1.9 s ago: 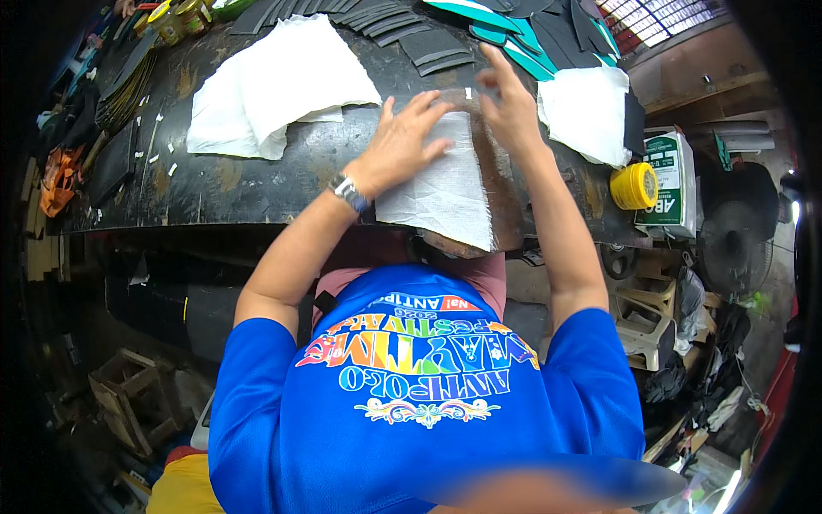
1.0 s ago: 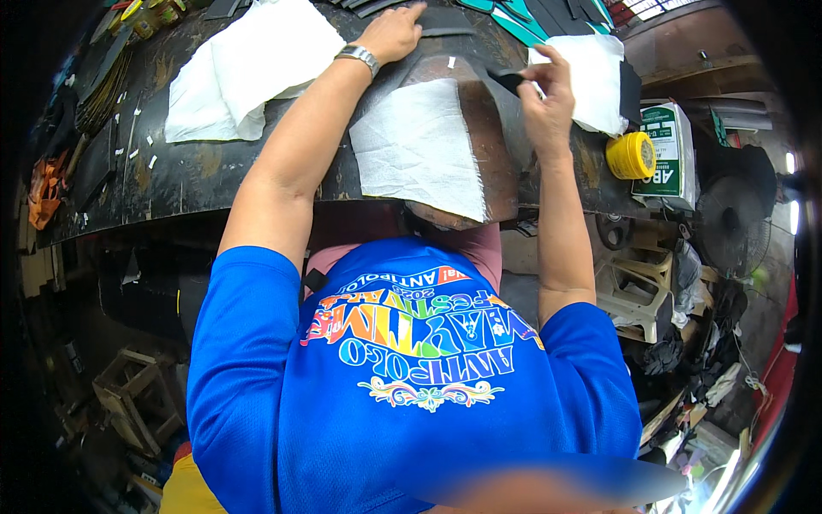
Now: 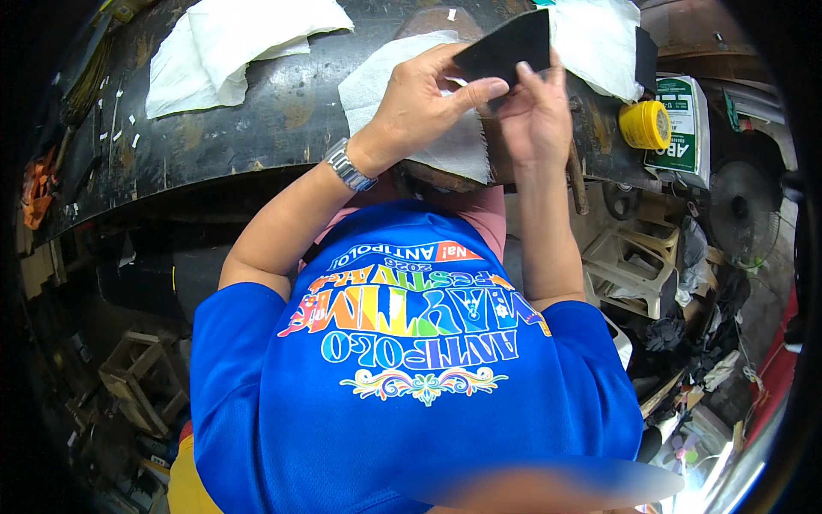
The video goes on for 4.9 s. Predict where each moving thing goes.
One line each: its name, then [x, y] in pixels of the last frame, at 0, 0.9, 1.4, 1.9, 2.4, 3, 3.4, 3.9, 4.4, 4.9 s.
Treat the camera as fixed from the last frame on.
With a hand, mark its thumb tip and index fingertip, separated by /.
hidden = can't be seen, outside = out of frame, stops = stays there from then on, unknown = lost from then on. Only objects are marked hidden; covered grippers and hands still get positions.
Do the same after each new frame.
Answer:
white fabric piece: [411, 109] [411, 109] [411, 109] [411, 109] [411, 109] [411, 109] [411, 109] [411, 109] [418, 102] [597, 35]
black rectangular patch: [507, 49] [488, 101] [488, 101] [487, 101] [486, 102] [486, 102] [486, 102] [486, 102] [475, 93] [648, 56]
wooden-handled hammer: [575, 167] hidden hidden hidden [564, 119] [511, 153] [501, 107] [568, 122] [574, 134] [574, 134]
left hand: [499, 94]/[491, 61] [459, 129]/[457, 79] [459, 142]/[461, 79] [460, 145]/[461, 78] [455, 141]/[459, 88] [448, 180]/[460, 156] [448, 182]/[461, 158] [399, 147]/[405, 117] [349, 116]/[347, 100] [352, 120]/[350, 104]
right hand: [522, 69]/[547, 40] [502, 84]/[512, 46] [493, 84]/[506, 48] [492, 95]/[508, 50] [551, 113]/[578, 76] [507, 165]/[511, 133] [496, 118]/[498, 95] [553, 103]/[569, 86] [482, 104]/[495, 88] [645, 58]/[662, 54]

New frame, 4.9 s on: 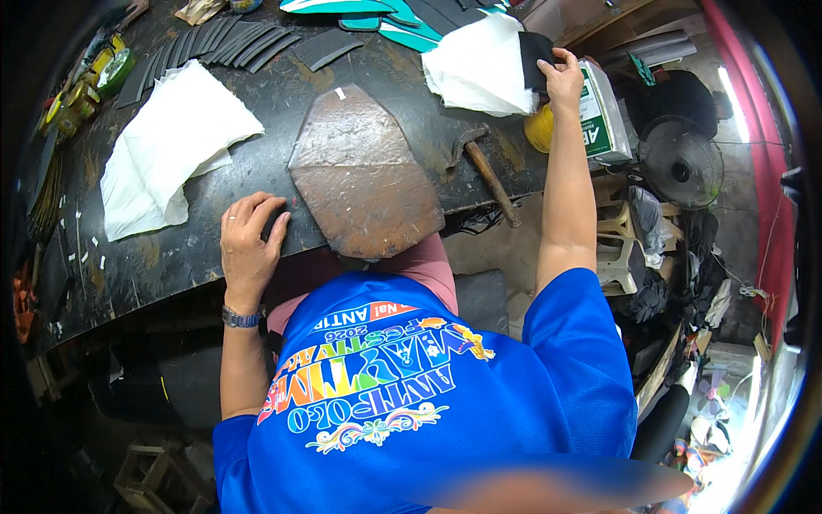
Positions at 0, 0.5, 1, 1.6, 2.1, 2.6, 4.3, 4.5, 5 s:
white fabric piece: [187, 131] [187, 131] [187, 131] [170, 157] [242, 208] [307, 208] [336, 195] stops
black rectangular patch: [326, 49] [326, 49] [326, 49] [326, 49] [326, 49] [326, 49] [326, 49] [320, 50] [315, 140]
left hand: [283, 216]/[278, 202] [292, 214]/[283, 201] [183, 187]/[169, 171] [131, 220]/[126, 211] [189, 211]/[188, 192] [284, 146]/[284, 141] [341, 212]/[328, 156] [321, 211]/[311, 164] [291, 124]/[283, 102]
right hand: [536, 62]/[552, 51] [533, 49]/[574, 43] [239, 122]/[197, 102] [235, 129]/[211, 78] [276, 172]/[227, 99] [358, 209]/[353, 146] [388, 58]/[384, 12] [352, 57]/[327, 23] [345, 110]/[309, 47]

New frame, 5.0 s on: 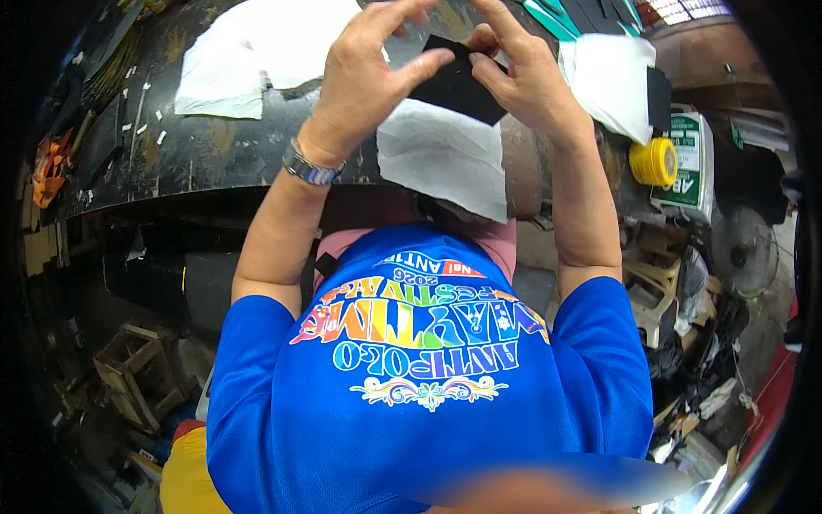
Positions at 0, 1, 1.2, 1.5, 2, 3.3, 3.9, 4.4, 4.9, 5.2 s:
black rectangular patch: [456, 81] [525, 146] [521, 143] [517, 141] stops
left hand: [433, 56]/[430, 32] [480, 181]/[482, 117] [480, 160]/[480, 111] [482, 147]/[488, 109] [487, 160]/[492, 110] [481, 184]/[488, 105] [490, 176]/[491, 106] [489, 179]/[491, 105] [492, 177]/[495, 99] [488, 184]/[495, 87]
right hand: [488, 65]/outside [541, 142]/[560, 108] [538, 138]/[558, 105] [533, 137]/[552, 103] [527, 135]/[546, 104] [514, 152]/[534, 103] [514, 151]/[533, 100] [517, 147]/[534, 102] [527, 145]/[556, 108] [583, 176]/[599, 152]

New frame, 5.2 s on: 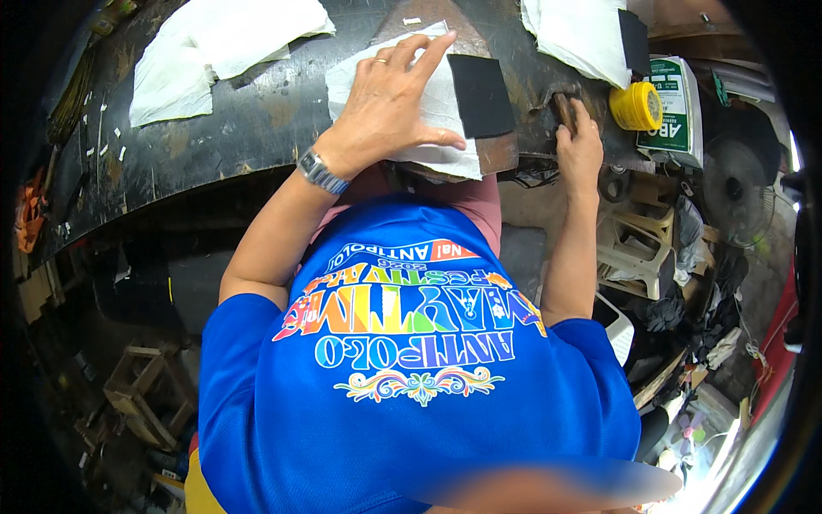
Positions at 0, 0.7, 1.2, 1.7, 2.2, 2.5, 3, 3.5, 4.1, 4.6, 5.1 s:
wooden-handled hammer: [566, 118] [483, 81] [570, 118] [559, 126] stops
white fabric piece: [406, 99] [406, 99] [406, 99] [421, 105] [569, 22] [571, 26] stops
black rectangular patch: [482, 95] [482, 95] [482, 95] [482, 95] [628, 34] [627, 37] [635, 38] stops
white fabric piece: [261, 30] [261, 30] [261, 30] [261, 30] [261, 30] [261, 30] [261, 30] [244, 28] [239, 35] [357, 122] [401, 103]
right hand: [562, 126]/[577, 99] [481, 89]/[487, 69] [551, 110]/[570, 95] [481, 105]/[505, 88] [637, 38]/[651, 30] [637, 45]/[658, 39] [347, 24]/outside outside outside [412, 121]/[405, 50] [452, 125]/[470, 69]

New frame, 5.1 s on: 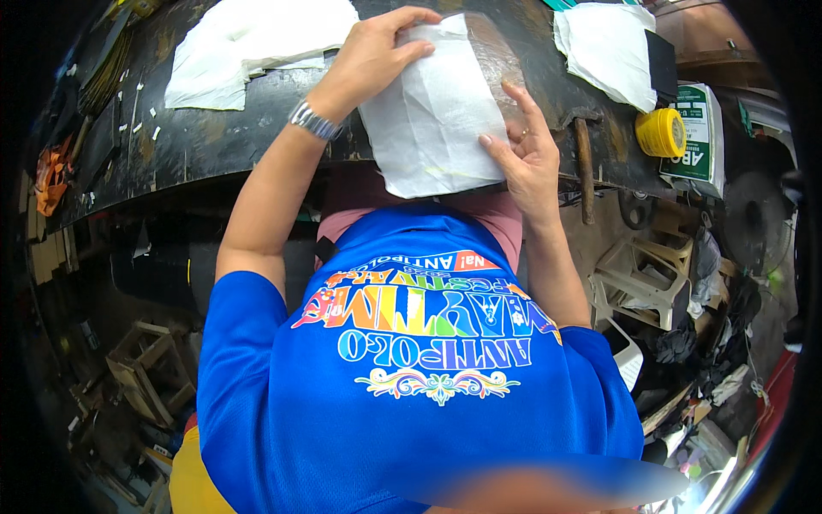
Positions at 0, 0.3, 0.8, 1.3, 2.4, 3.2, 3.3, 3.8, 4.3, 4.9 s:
black rectangular patch: hidden hidden hidden hidden outside outside outside outside [477, 21] [553, 52]
left hand: [431, 50]/[435, 21] [460, 51]/[467, 19] [498, 154]/[496, 77] [404, 97]/[393, 49] outside outside outside outside [456, 36]/[476, 47] [489, 85]/[467, 41]
right hand: [482, 139]/[503, 86] [492, 161]/[513, 115] [516, 93]/[537, 38] outside outside outside outside outside [483, 32]/outside [561, 65]/[618, 42]

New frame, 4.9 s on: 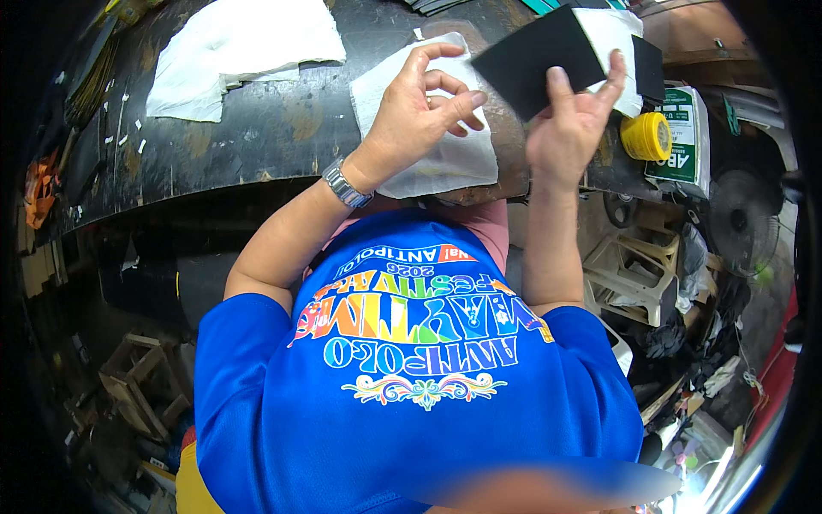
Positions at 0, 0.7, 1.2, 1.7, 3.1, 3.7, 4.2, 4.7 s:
wooden-handled hammer: hidden hidden hidden hidden hidden hidden [585, 163] [511, 109]
black rectangular patch: [539, 62] [500, 103] [502, 107] [502, 106] [500, 110] stops
left hand: [475, 96]/[453, 50] [470, 155]/[457, 80] [471, 139]/[464, 77] [470, 149]/[471, 82] [477, 139]/[473, 82] [480, 139]/[472, 79] [478, 147]/[477, 82] [461, 215]/[477, 174]
right hand: [547, 75]/[605, 51] [501, 88]/[513, 46] [503, 92]/[514, 50] [502, 90]/[509, 54] [503, 97]/[506, 53] [513, 97]/[525, 55] [576, 172]/[591, 147] [512, 134]/[521, 102]

